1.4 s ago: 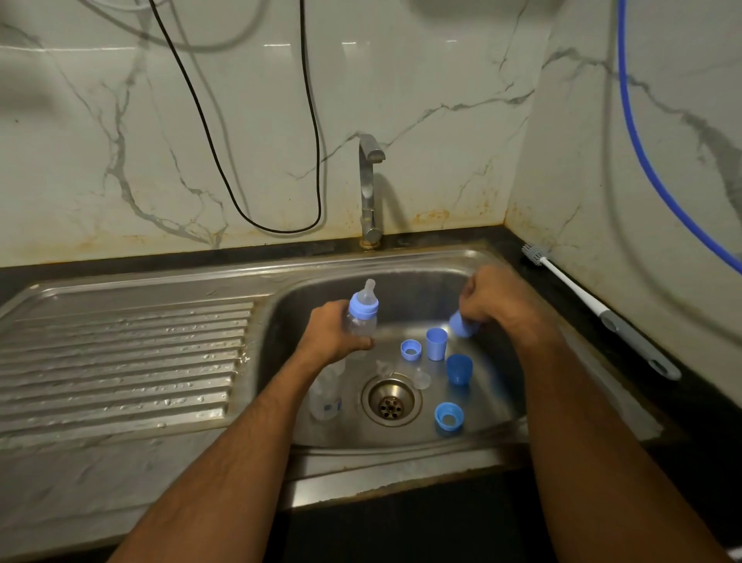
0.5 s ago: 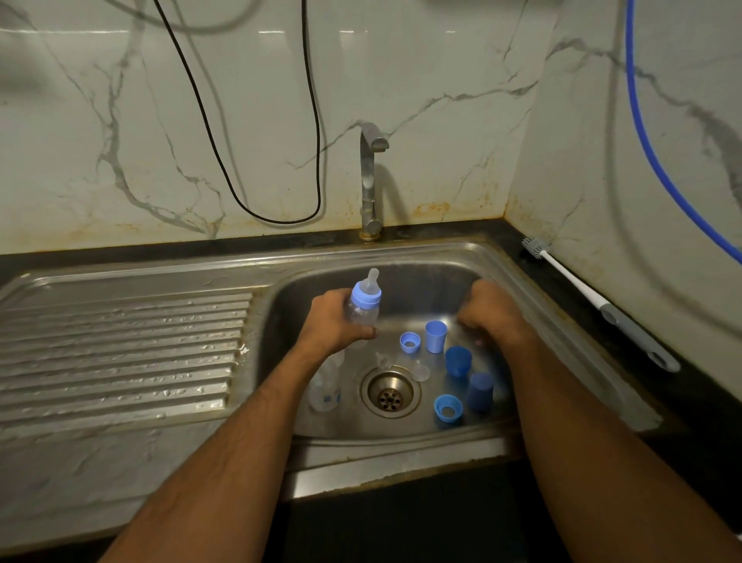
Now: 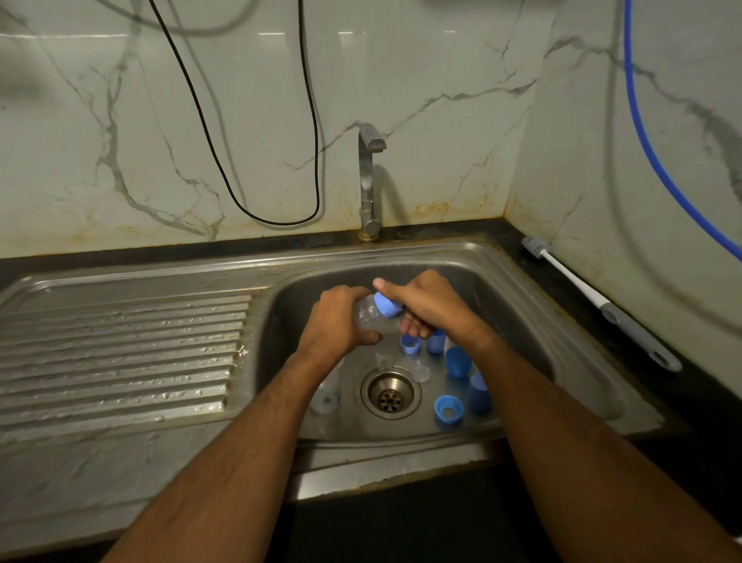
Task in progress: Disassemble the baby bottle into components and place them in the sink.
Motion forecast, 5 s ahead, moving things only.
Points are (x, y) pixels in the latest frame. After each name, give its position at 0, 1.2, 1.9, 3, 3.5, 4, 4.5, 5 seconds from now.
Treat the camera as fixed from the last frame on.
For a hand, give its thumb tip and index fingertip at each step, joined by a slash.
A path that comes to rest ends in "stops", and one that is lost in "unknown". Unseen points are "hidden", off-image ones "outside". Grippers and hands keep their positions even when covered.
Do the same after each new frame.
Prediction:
small clear baby bottle body: (366, 313) (371, 333) (373, 328) (371, 400) (362, 409) stops
periwinkle blue screw collar ring: (387, 303) (386, 315) (386, 310) (411, 280) (409, 285) (400, 291) (381, 300) (383, 298)
clear silicone bottle nipple: hidden (398, 305) (400, 300) (425, 278) (423, 281) (415, 280) (380, 285) (382, 288)
left hand: (381, 337)/(374, 296) (378, 358)/(378, 328) (381, 354)/(378, 320) (354, 404)/(380, 375) (356, 423)/(376, 394) (378, 345)/(385, 339) (371, 294)/(377, 293) (373, 295)/(380, 289)
right hand: (378, 277)/(397, 315) (385, 336)/(366, 295) (385, 323)/(371, 297) (401, 299)/(405, 273) (400, 303)/(402, 278) (387, 307)/(401, 285) (387, 306)/(380, 285) (381, 293)/(381, 287)

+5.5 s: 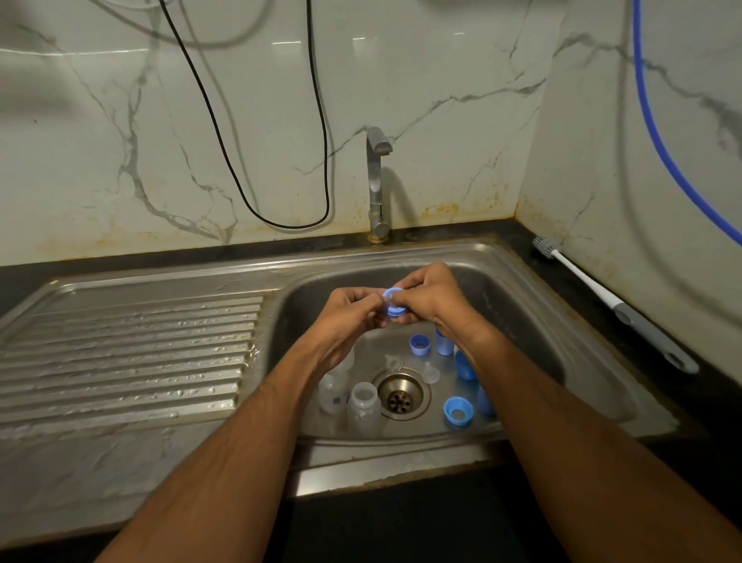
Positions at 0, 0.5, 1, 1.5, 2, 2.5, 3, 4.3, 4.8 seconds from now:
periwinkle blue screw collar ring: (394, 302) (396, 305) (409, 313) (390, 311) (401, 289) (419, 287) (427, 369) (430, 425) (430, 425)
clear silicone bottle nipple: (393, 297) hidden hidden hidden (397, 307) (386, 308) (405, 387) hidden hidden
left hand: (383, 304)/(395, 300) (396, 304)/(403, 308) (399, 311)/(407, 316) (382, 312)/(386, 310) (385, 313)/(393, 296) (388, 319)/(389, 308) (404, 392)/(407, 377) (406, 401)/(409, 390) (382, 338)/(381, 330)
right hand: (391, 300)/(393, 295) (386, 310)/(393, 298) (399, 321)/(385, 305) (391, 335)/(373, 299) (395, 289)/(391, 293) (408, 292)/(411, 290) (435, 381)/(432, 363) (432, 403)/(428, 396) (416, 312)/(424, 307)

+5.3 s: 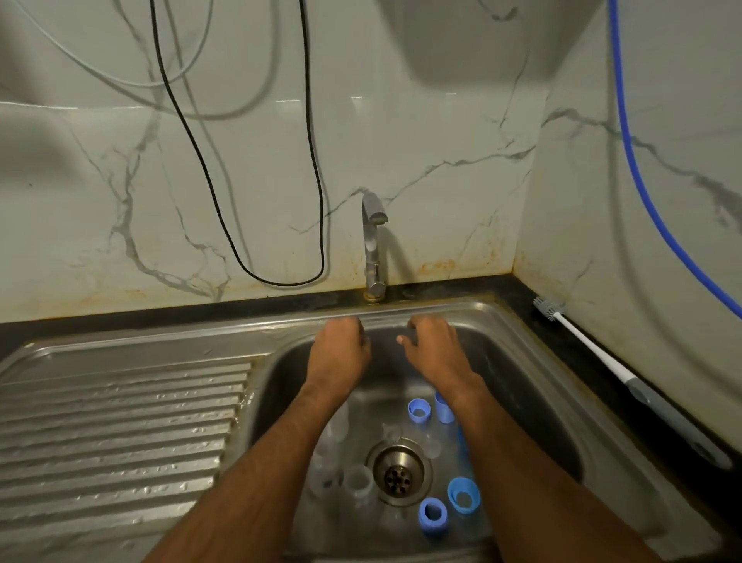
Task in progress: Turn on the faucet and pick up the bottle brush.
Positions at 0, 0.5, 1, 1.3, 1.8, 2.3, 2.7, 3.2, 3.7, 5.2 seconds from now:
white and grey bottle brush: (627, 378) (627, 378) (627, 378) (627, 378) (627, 378) (627, 378) (627, 378) (627, 378) (613, 355) (468, 377)
left hand: (366, 335)/(362, 330) (373, 273)/(365, 277) (381, 268)/(379, 279) (379, 269)/(378, 281) (377, 269)/(378, 284) (377, 270)/(378, 283) (369, 276)/(370, 291) (368, 345)/(370, 358) (480, 338)/(468, 356) (353, 376)/(341, 374)
right hand: (401, 334)/(410, 327) (407, 327)/(415, 318) (408, 327)/(415, 320) (408, 328)/(415, 322) (409, 328)/(413, 326) (408, 330)/(412, 332) (406, 331)/(410, 330) (414, 337)/(425, 343) (609, 362)/(609, 356) (470, 383)/(487, 383)

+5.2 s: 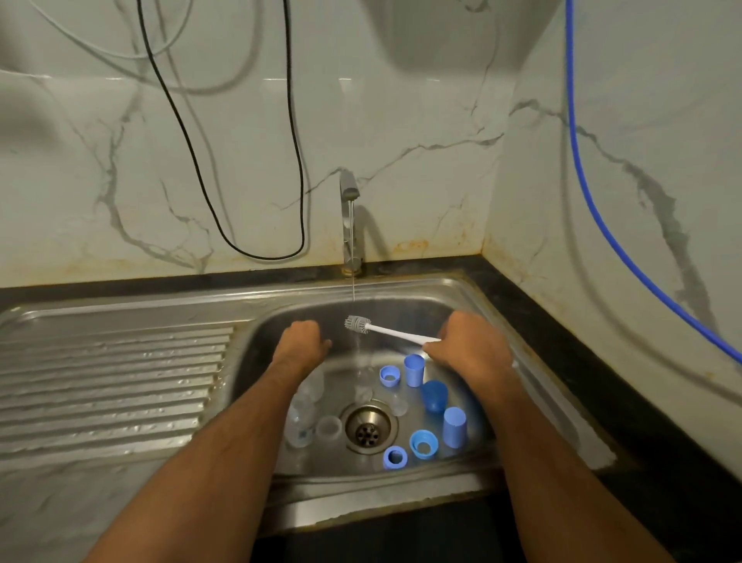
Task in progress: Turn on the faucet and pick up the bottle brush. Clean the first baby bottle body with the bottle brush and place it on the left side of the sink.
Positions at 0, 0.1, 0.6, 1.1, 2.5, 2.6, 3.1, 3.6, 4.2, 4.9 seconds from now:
white and grey bottle brush: (431, 342) (428, 345) (430, 344) (441, 338) (403, 343) (400, 345) (384, 321) (391, 315) (393, 326) (392, 314)
frosted clear baby bottle body: (312, 383) (312, 383) (313, 384) (355, 318) (328, 315) (324, 308) (304, 291) stops
left hand: (328, 341)/(317, 340) (331, 348)/(321, 344) (325, 377)/(316, 351) (365, 319)/(349, 300) (327, 300)/(320, 306) (322, 290)/(318, 299) (310, 282)/(309, 285) (305, 273)/(307, 281) stops
right hand: (430, 344)/(445, 345) (426, 343)/(446, 348) (428, 338)/(450, 347) (441, 334)/(462, 344) (403, 344)/(425, 363) (399, 351)/(412, 363) (384, 324)/(383, 326) (394, 318)/(401, 321) (401, 328)/(396, 327) (400, 313)/(399, 315)

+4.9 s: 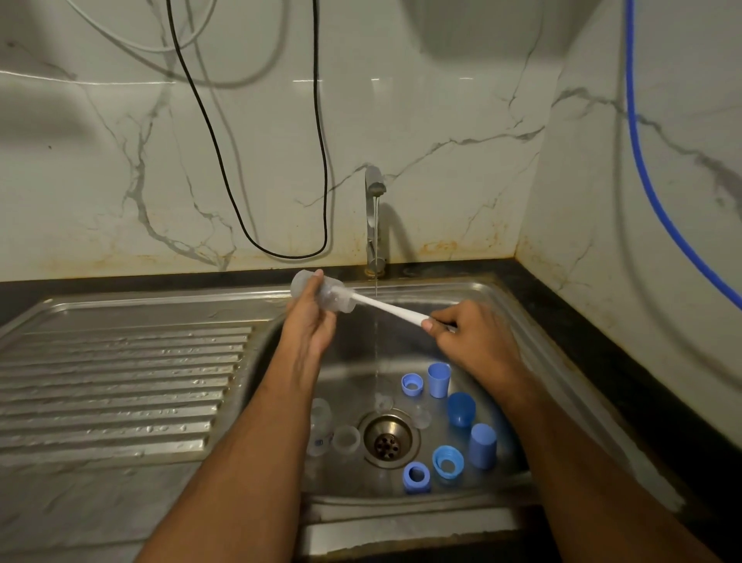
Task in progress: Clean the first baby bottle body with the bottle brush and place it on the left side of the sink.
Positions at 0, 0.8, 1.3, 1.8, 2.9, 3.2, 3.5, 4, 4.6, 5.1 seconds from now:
white and grey bottle brush: (417, 319) (420, 321) (421, 326) (410, 337) (439, 327) (439, 324) (441, 325) (482, 326) (429, 328) (428, 317)
frosted clear baby bottle body: (322, 291) (326, 294) (328, 297) (322, 298) (306, 296) (314, 296) (311, 295) (305, 299) (326, 297) (321, 292)
left hand: (328, 276)/(323, 282) (332, 277)/(328, 286) (333, 280)/(328, 287) (328, 280)/(324, 290) (307, 278)/(304, 287) (316, 278)/(311, 288) (314, 278)/(310, 287) (305, 280)/(301, 298) (330, 282)/(329, 291) (325, 276)/(320, 285)
right hand: (427, 318)/(425, 320) (428, 320)/(428, 317) (428, 323)/(431, 328) (415, 334)/(420, 347) (451, 330)/(448, 331) (450, 328)/(447, 327) (453, 328)/(449, 327) (496, 328)/(495, 330) (438, 331)/(436, 332) (440, 318)/(443, 314)

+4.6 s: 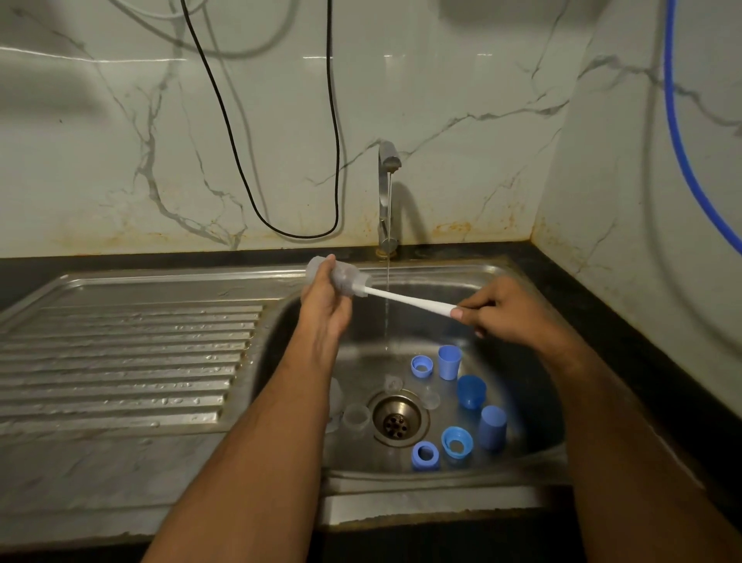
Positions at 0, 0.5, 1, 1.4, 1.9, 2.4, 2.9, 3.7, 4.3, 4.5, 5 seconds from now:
white and grey bottle brush: (442, 309) (442, 298) (436, 297) (436, 299) (432, 304) (420, 307) (424, 307) (427, 298) (459, 308) (477, 305) (408, 315)
frosted clear baby bottle body: (337, 276) (332, 271) (336, 270) (333, 271) (333, 273) (329, 274) (334, 275) (333, 275) (315, 278) (314, 277) (330, 281)
left hand: (341, 261)/(341, 270) (337, 255)/(331, 264) (339, 253)/(333, 262) (338, 256)/(334, 264) (338, 257)/(332, 266) (334, 256)/(331, 265) (338, 256)/(333, 267) (337, 257)/(330, 269) (311, 255)/(311, 270) (313, 257)/(307, 271) (338, 269)/(324, 271)
right hand: (452, 312)/(449, 312) (453, 299)/(457, 295) (442, 300)/(447, 301) (443, 297)/(448, 298) (439, 303)/(444, 304) (426, 308)/(433, 314) (431, 306)/(438, 312) (433, 292)/(438, 296) (473, 307)/(480, 323) (483, 306)/(489, 320) (411, 317)/(400, 310)

